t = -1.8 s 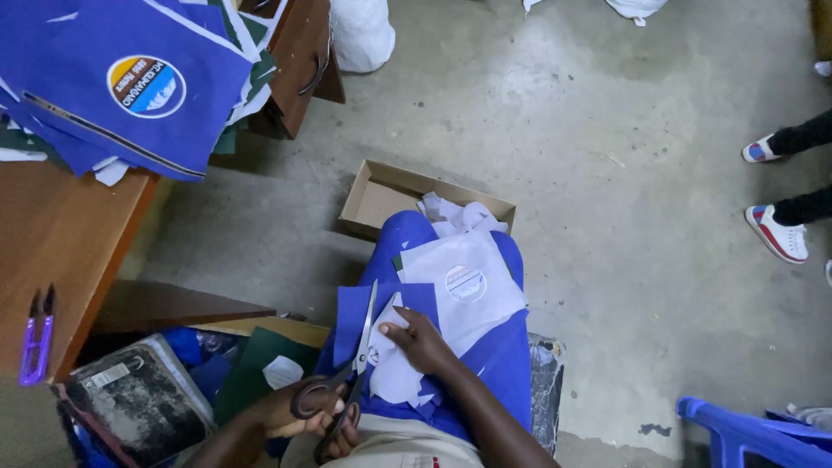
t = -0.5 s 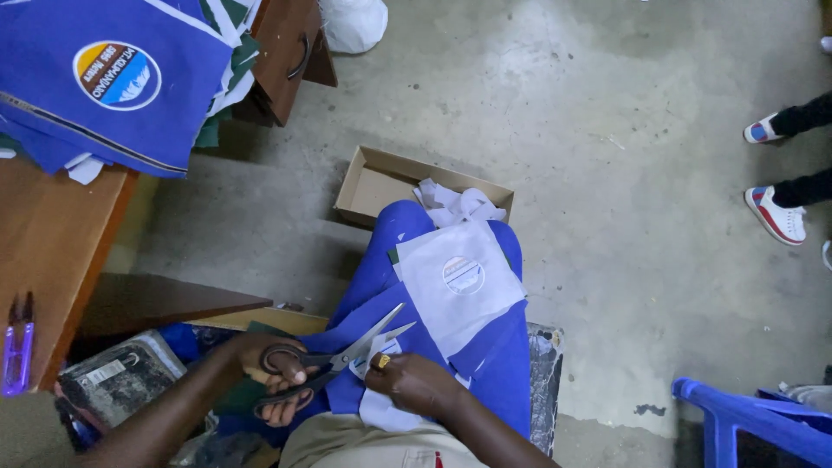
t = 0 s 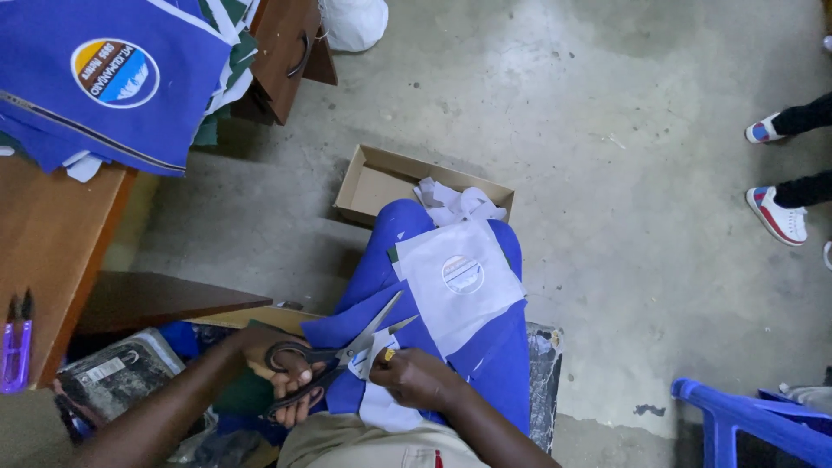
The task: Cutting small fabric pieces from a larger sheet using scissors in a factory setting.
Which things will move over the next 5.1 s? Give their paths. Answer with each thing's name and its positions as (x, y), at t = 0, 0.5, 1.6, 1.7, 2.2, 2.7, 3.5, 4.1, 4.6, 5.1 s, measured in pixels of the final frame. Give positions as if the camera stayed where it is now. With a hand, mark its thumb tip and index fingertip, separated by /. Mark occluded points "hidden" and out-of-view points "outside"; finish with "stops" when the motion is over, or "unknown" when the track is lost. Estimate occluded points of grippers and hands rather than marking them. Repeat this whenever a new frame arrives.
black-handled scissors: (345, 356) (334, 330) (320, 257) (380, 228) (385, 256) (391, 247) (373, 253) (325, 324) (345, 355) (249, 352)
blue fabric piece with white-backed logo: (370, 356) (374, 351) (253, 392) stops
green fabric piece with white-backed logo: (462, 276) (462, 276) (458, 273) (460, 269) (423, 295) (412, 294) (411, 297) (388, 286) (406, 289) (397, 301)
white backing offcut: (389, 408) (384, 408) (466, 335) (466, 334) (454, 364) (400, 379) (408, 379) (406, 359) (419, 372) (410, 364)
left hand: (312, 377)/(313, 394) (304, 354)/(295, 384) (332, 286)/(313, 281) (375, 257)/(363, 251) (373, 306)/(365, 286) (391, 295)/(384, 280) (383, 303)/(379, 276) (320, 376)/(322, 375) (338, 390)/(335, 396) (224, 378)/(238, 388)
right hand: (391, 377)/(384, 381) (388, 381)/(381, 386) (472, 292)/(482, 301) (476, 298)/(482, 300) (438, 321)/(453, 296) (387, 318)/(395, 329) (387, 320)/(413, 335) (378, 280)/(390, 290) (410, 324)/(383, 301) (413, 331)/(399, 298)

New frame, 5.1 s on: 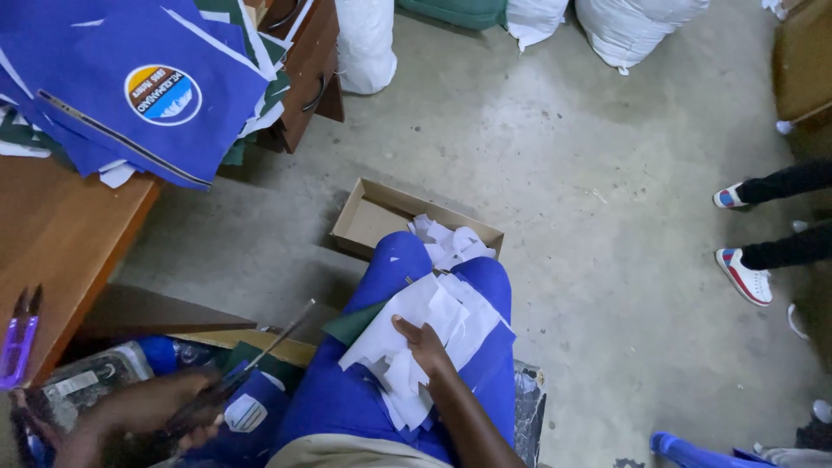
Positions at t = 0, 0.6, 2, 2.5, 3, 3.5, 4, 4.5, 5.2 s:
black-handled scissors: (247, 368) (311, 419) (356, 375) (367, 360) (373, 354) (360, 370) (358, 354) (331, 365) (368, 369)
green fabric piece with white-backed logo: (397, 328) (404, 322) (394, 335) (395, 338) (397, 338) (381, 341) (377, 343) (377, 356) (387, 336)
white backing offcut: (406, 390) (413, 378) (412, 390) (414, 394) (416, 396) (414, 405) (416, 412) (412, 437) (431, 414)
left hand: (221, 392)/(232, 404) outside/(287, 448) (346, 426)/(347, 430) (367, 404)/(365, 428) (379, 400)/(381, 424) (357, 405)/(362, 425) (350, 393)/(356, 413) (304, 392)/(306, 384) (363, 409)/(371, 423)
right hand: (411, 357)/(399, 325) (402, 306)/(419, 304) (397, 324)/(397, 317) (392, 332)/(392, 315) (391, 337)/(392, 318) (382, 353)/(391, 328) (385, 362)/(394, 338) (411, 316)/(393, 315) (401, 303)/(408, 287)

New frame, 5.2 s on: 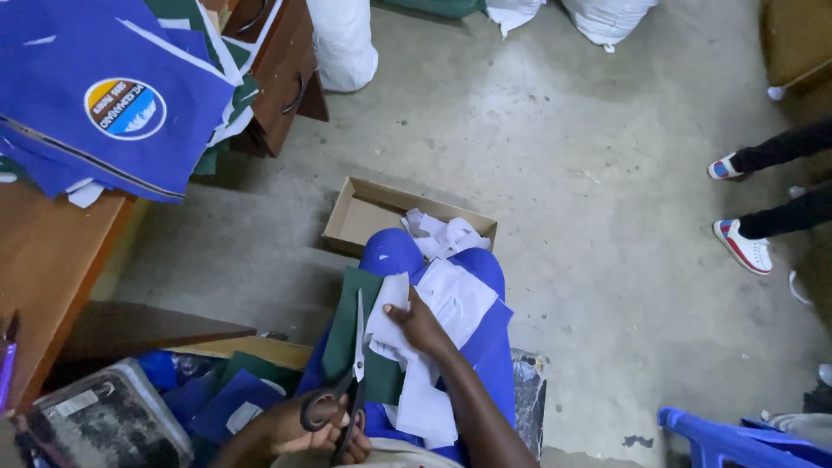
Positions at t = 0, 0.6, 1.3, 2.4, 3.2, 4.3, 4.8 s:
black-handled scissors: (359, 369) (365, 348) (332, 380) (334, 390) (323, 413) (364, 364) (365, 371)
white backing offcut: (426, 408) (428, 416) (428, 422) (441, 395) (437, 420) (440, 423) (448, 424)
left hand: (355, 409)/(365, 422) (360, 387)/(376, 400) (306, 420)/(298, 429) (310, 436)/(324, 440) (291, 463)/(297, 453) (355, 408)/(360, 420) (361, 413)/(370, 425)
right hand: (388, 299)/(396, 283) (385, 315)/(394, 285) (421, 340)/(400, 343) (394, 299)/(403, 307) (396, 305)/(410, 296) (394, 312)/(417, 300) (391, 333)/(399, 323)

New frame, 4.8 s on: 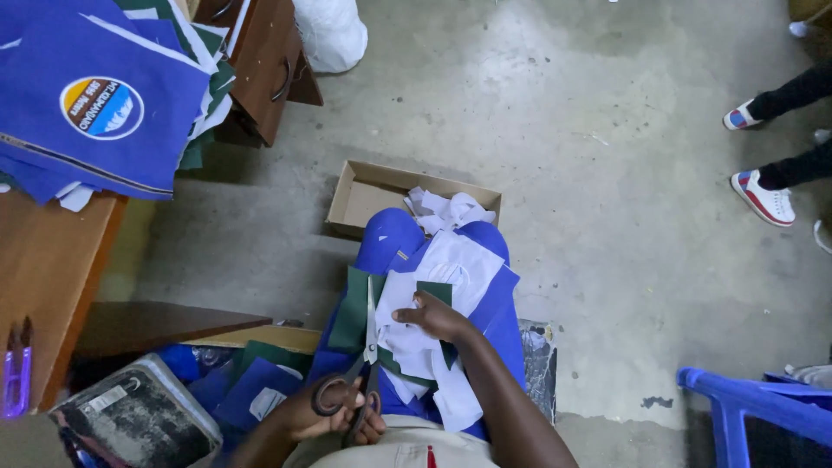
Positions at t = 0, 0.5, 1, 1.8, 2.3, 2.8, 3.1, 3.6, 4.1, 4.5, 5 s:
black-handled scissors: (370, 352) (364, 355) (347, 367) (317, 394) (338, 374) (349, 366) (346, 367) (346, 373) (349, 370) (327, 328) (281, 303)
green fabric piece with white-backed logo: (394, 325) (385, 340) (380, 346) (383, 349) (376, 337) (376, 345) (375, 346) (374, 348) (374, 348) (366, 362) (322, 366)
white backing offcut: (456, 399) (457, 415) (452, 422) (453, 418) (444, 409) (436, 419) hidden hidden hidden hidden hidden
white backing offcut: hidden hidden hidden hidden hidden hidden hidden hidden hidden (412, 406) (470, 374)
left hand: (368, 393)/(378, 404) (353, 395)/(369, 403) (329, 407)/(320, 426) (290, 441)/(298, 440) (316, 413)/(323, 412) (333, 404)/(340, 415) (322, 402)/(328, 417) (319, 409)/(330, 414) (327, 411)/(330, 418) (325, 361)/(320, 368) (290, 343)/(284, 315)
right hand: (394, 314)/(403, 304) (389, 338)/(408, 349) (393, 353)/(400, 321) (400, 318)/(403, 323) (383, 308)/(386, 294) (378, 334)/(381, 319) (377, 350)/(382, 363) (375, 372)/(380, 379) (374, 375)/(381, 382) (385, 380)/(389, 382) (485, 340)/(481, 328)

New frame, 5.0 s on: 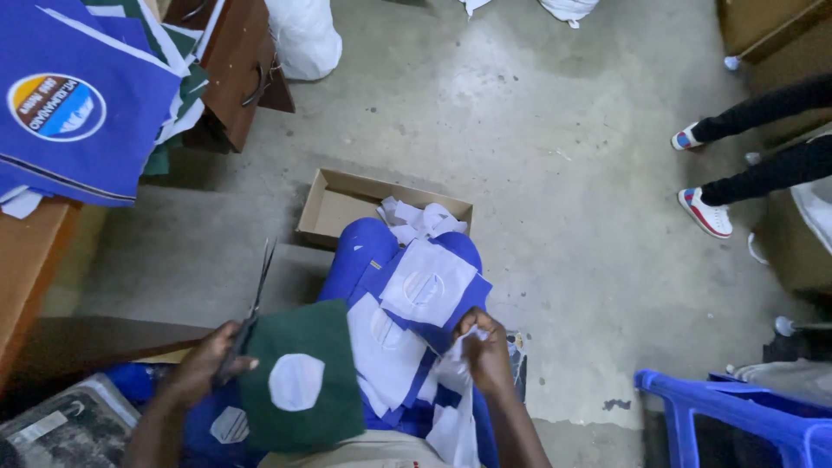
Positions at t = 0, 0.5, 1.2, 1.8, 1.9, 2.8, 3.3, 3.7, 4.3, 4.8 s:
black-handled scissors: (252, 315) (224, 344) (358, 296) (292, 311) (320, 307) (367, 290) (311, 337) (312, 442) (353, 378) (349, 363)
green fabric piece with white-backed logo: (296, 380) (208, 450) stops
blue fabric piece with white-backed logo: (424, 287) (429, 288) (392, 329) (378, 342) (381, 336) (384, 333) (386, 327) (381, 325) (382, 329) (377, 338)
white backing offcut: (454, 383) (434, 456) stops
left hand: (261, 356)/(255, 327) (246, 357)/(239, 347) (350, 331)/(349, 316) (321, 366)/(312, 356) (337, 359)/(318, 344) (369, 346)/(358, 326) (324, 389)/(318, 389) outside (347, 432)/(348, 440) (344, 408)/(353, 419)
right hand: (462, 349)/(459, 337) (428, 332)/(438, 307) (413, 377)/(411, 376) (384, 355)/(387, 369) (374, 344)/(377, 350) (369, 340)/(370, 349) (381, 323)/(387, 314) (375, 321)/(390, 329) (370, 328)/(385, 331) (365, 351)/(379, 356)

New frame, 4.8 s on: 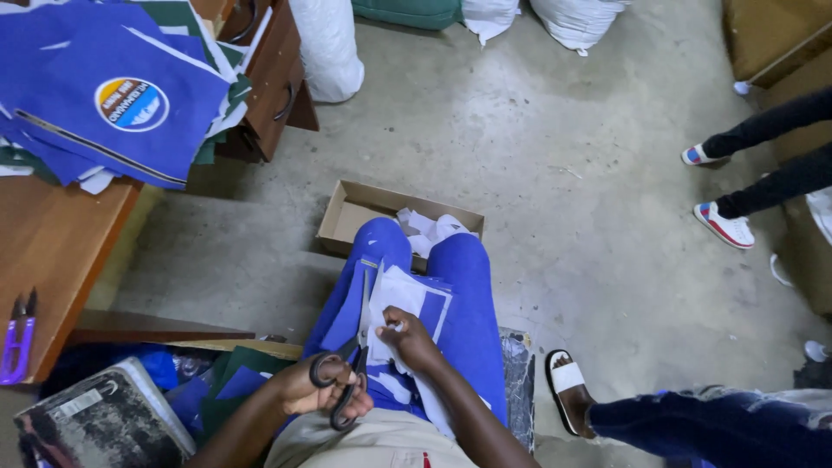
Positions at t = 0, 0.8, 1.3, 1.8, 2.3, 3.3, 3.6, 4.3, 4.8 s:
black-handled scissors: (361, 338) (322, 372) (335, 361) (337, 363) (325, 367) (357, 351) (355, 344) (356, 333) (347, 339)
blue fabric piece with white-backed logo: (387, 316) (380, 325) (363, 328) (364, 336) (366, 340) (380, 295) (378, 295) (368, 303) (357, 313)
left hand: (356, 378)/(364, 390) (299, 409)/(301, 416) (318, 411)/(325, 407) (313, 408)/(328, 415) (301, 406)/(298, 408) (350, 395)/(356, 407) (347, 382)/(352, 397) (351, 369)/(353, 388) (325, 376)/(330, 404)
right hand: (377, 329)/(390, 333) (384, 300)/(395, 318) (363, 314)/(375, 298) (370, 333)/(382, 316) (395, 328)/(388, 321) (404, 284)/(398, 285) (397, 283)/(390, 287) (387, 295)/(385, 301) (381, 311)/(386, 324)

